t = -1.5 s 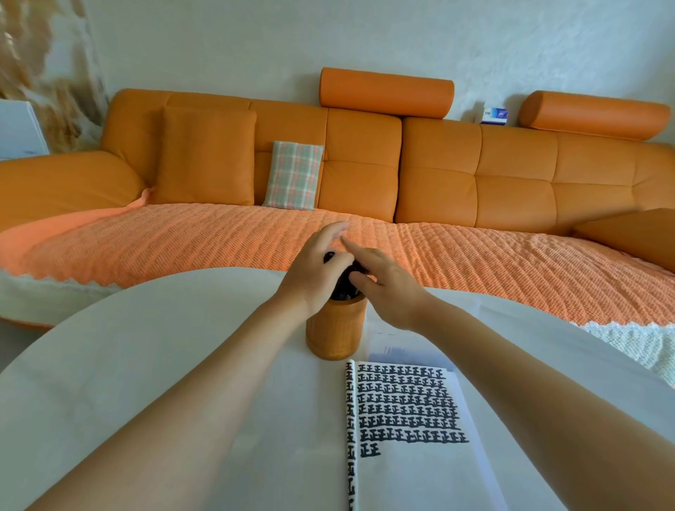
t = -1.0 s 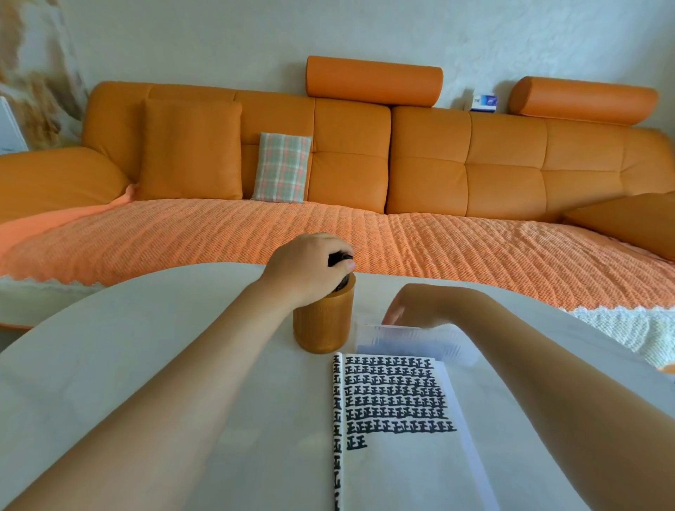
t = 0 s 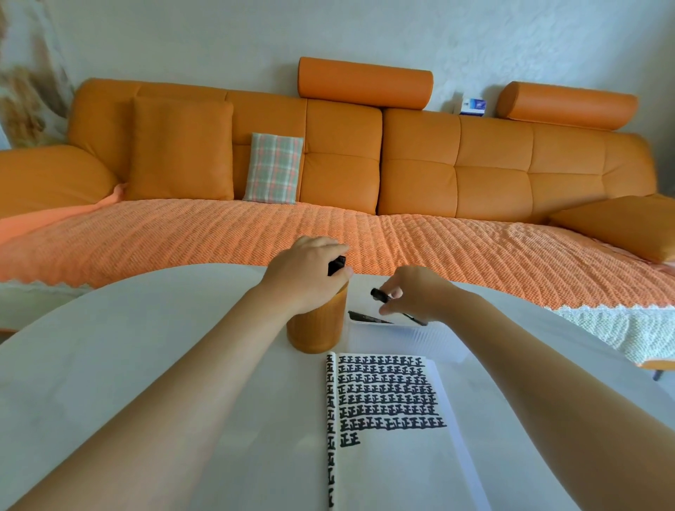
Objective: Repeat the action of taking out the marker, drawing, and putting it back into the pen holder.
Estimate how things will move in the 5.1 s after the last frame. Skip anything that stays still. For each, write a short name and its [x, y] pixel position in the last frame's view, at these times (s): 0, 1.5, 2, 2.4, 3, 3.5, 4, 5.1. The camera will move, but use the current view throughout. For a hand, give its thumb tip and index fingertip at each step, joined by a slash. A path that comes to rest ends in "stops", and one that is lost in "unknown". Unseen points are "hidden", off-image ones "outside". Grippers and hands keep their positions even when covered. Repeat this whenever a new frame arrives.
black marker: [397, 307] [370, 368] [369, 387] [363, 386] [384, 365] [404, 386] [419, 415] [415, 441]
black marker cap: [379, 295] [350, 371] [348, 388] [344, 387] [300, 379] [307, 412] stops
left hand: [351, 264]/[350, 240] [351, 362]/[352, 369] [347, 388]/[341, 382] [347, 386]/[336, 384] [312, 376]/[316, 361] [333, 407]/[331, 387] [357, 493]/[362, 465] [356, 491]/[363, 465]
right hand: [380, 309]/[377, 295] [370, 368]/[372, 368] [366, 384]/[376, 406] [363, 380]/[372, 403] [389, 366]/[374, 350] [419, 383]/[383, 358] [380, 418]/[388, 418] [376, 446]/[390, 444]

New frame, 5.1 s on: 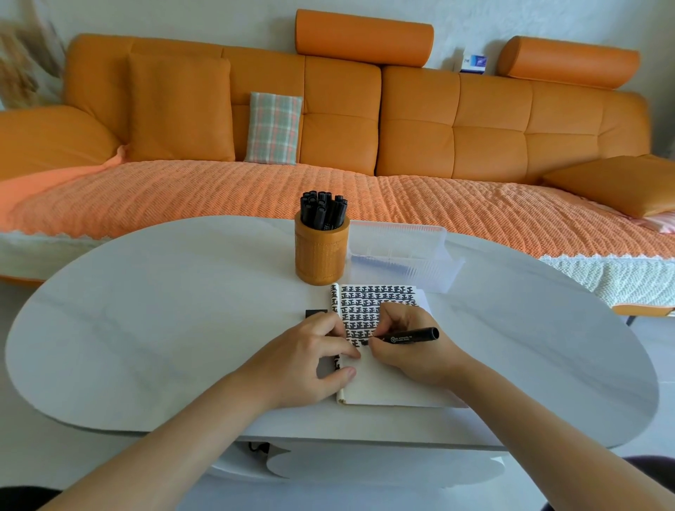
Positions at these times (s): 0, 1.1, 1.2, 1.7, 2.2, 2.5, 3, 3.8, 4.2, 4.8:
black marker: [403, 337] [418, 317] [409, 311] [385, 304] [371, 290] [366, 295] [358, 287] [360, 173] [336, 196] [328, 202]
black marker cap: [314, 313] [314, 313] [314, 313] [318, 312] [327, 292] [333, 293] [338, 284] [375, 146] [339, 179] hidden
left hand: [356, 368]/[362, 354] [356, 367]/[363, 353] [354, 361]/[362, 344] [317, 314]/[320, 301] [323, 299]/[329, 289] [331, 300]/[336, 290] [333, 288]/[341, 282] [306, 190]/[306, 173] [328, 194]/[320, 180] [326, 207]/[315, 172]
right hand: [372, 342]/[383, 340] [382, 319]/[394, 322] [380, 315]/[383, 312] [384, 282]/[366, 285] [372, 292]/[366, 283] [369, 296]/[361, 287] [358, 290]/[353, 286] [358, 175]/[356, 171] [331, 211]/[329, 172] [335, 209]/[342, 168]

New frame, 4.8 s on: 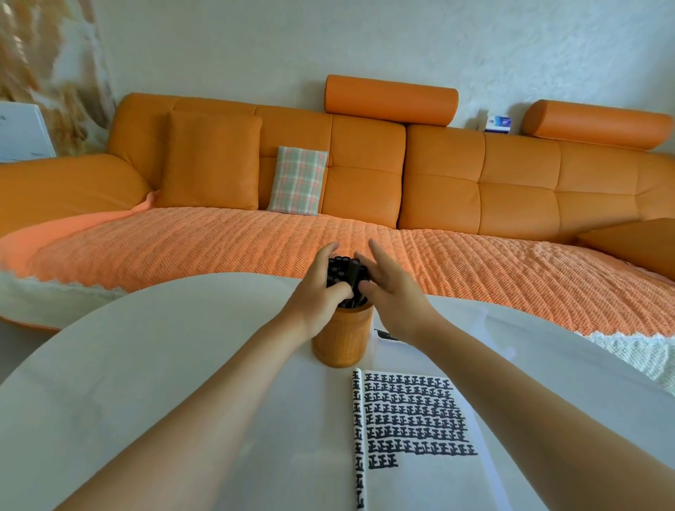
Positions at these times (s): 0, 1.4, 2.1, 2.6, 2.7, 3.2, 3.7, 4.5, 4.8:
black marker: [390, 336] [404, 303] [450, 350] [409, 393] [407, 404] [399, 398] [421, 396] [457, 443] [455, 449]
black marker cap: hidden [386, 298] [484, 338] [399, 389] [393, 403] [390, 400] [336, 401] [336, 423] [336, 423]
left hand: [352, 283]/[341, 241] [390, 270]/[386, 244] [426, 360]/[427, 361] [389, 395]/[401, 357] [389, 410]/[402, 378] [386, 392]/[388, 386] [345, 400]/[353, 386] [392, 496]/[395, 480] outside/[400, 490]
right hand: [362, 284]/[371, 239] [418, 298]/[403, 300] [447, 344]/[437, 340] [411, 395]/[412, 414] [403, 405]/[420, 428] [406, 400]/[408, 401] [424, 394]/[405, 390] [428, 437]/[421, 427] [416, 454]/[427, 456]

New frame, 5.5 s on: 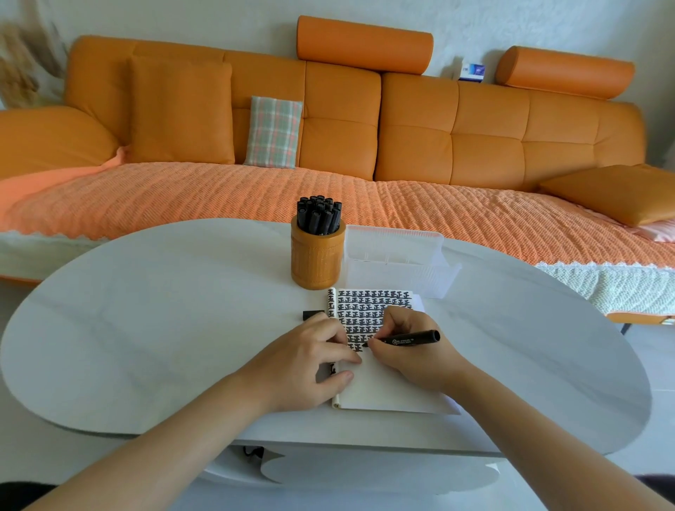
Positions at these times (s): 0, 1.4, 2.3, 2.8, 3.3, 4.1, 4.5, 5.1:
black marker: [404, 339] [412, 335] [368, 294] [362, 304] [358, 306] [369, 195] [350, 192] [338, 199]
black marker cap: [312, 315] [312, 315] [316, 310] [329, 303] [334, 304] [386, 169] [360, 167] [342, 181]
left hand: [355, 371]/[362, 360] [354, 370]/[362, 360] [311, 310]/[314, 304] [323, 307]/[330, 297] [328, 306]/[338, 295] [322, 210]/[301, 176] [333, 225]/[314, 182] [338, 232]/[315, 179]
right hand: [374, 343]/[388, 344] [377, 343]/[391, 343] [371, 300]/[369, 287] [367, 303]/[359, 294] [353, 310]/[353, 307] [372, 190]/[369, 187] [350, 191]/[353, 173] [341, 193]/[339, 170]

